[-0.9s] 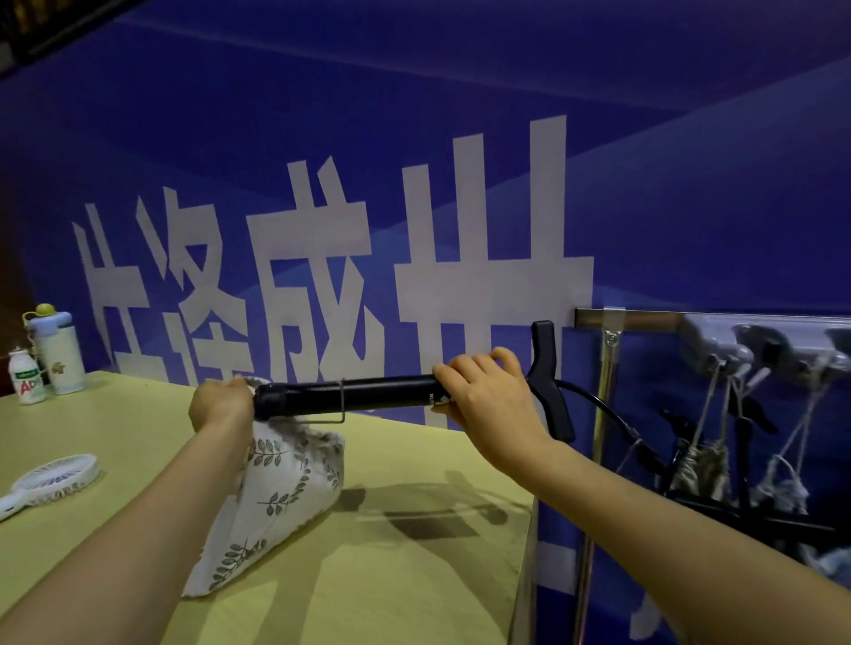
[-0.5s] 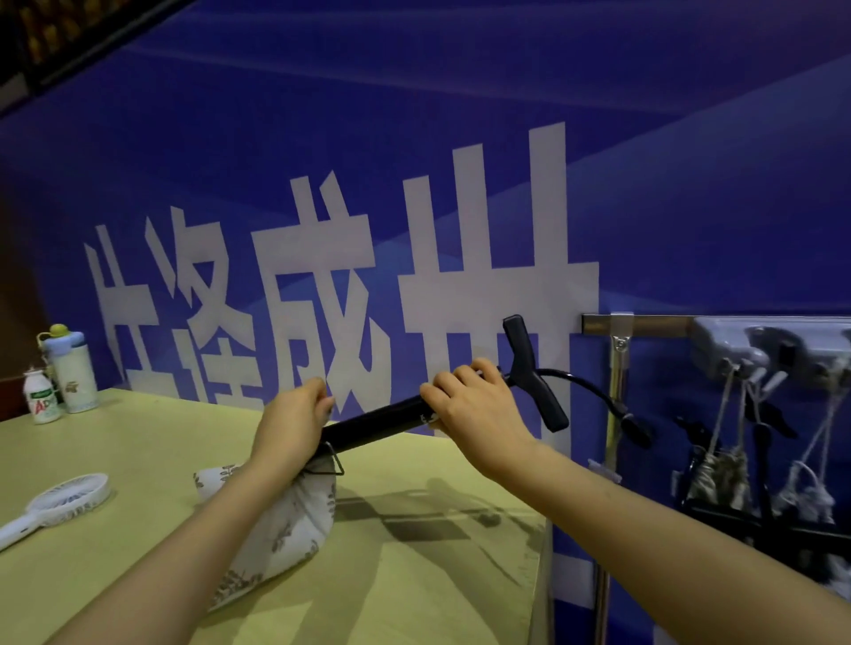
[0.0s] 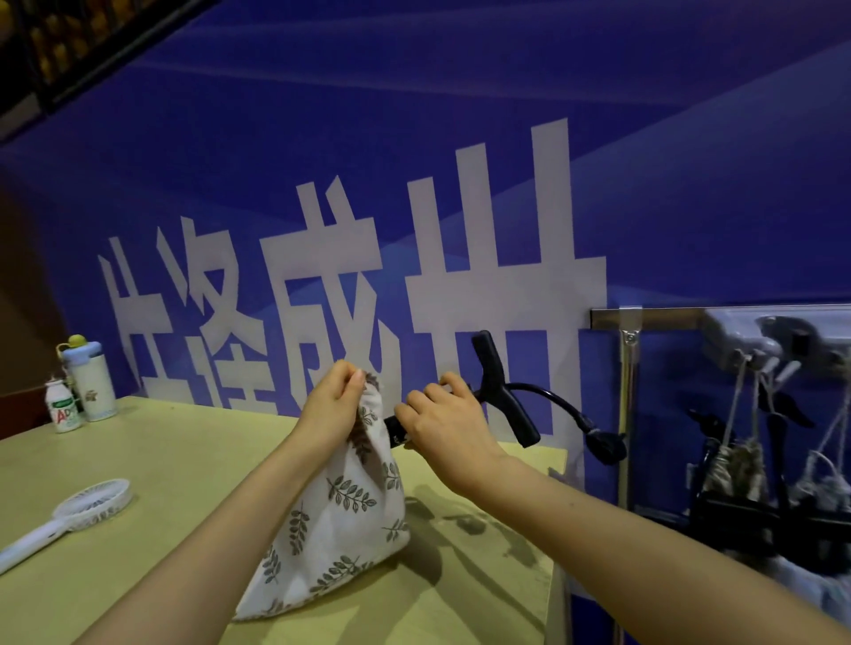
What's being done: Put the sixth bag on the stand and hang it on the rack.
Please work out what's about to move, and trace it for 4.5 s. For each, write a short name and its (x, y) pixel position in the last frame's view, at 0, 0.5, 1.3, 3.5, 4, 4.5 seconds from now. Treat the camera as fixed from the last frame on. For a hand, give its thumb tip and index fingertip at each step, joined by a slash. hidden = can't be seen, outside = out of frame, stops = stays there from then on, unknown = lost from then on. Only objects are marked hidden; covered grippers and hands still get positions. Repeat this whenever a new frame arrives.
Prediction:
black hand air pump with hose: (396, 430) (392, 414) (307, 360) outside outside outside
white leaf-print drawstring bag: (335, 521) (341, 538) (329, 502) outside outside outside
left hand: (360, 366)/(362, 389) (415, 444)/(405, 398) (333, 378)/(328, 353) unknown
right hand: (420, 455)/(417, 430) (403, 428)/(399, 407) (351, 440)/(368, 429) outside outside outside

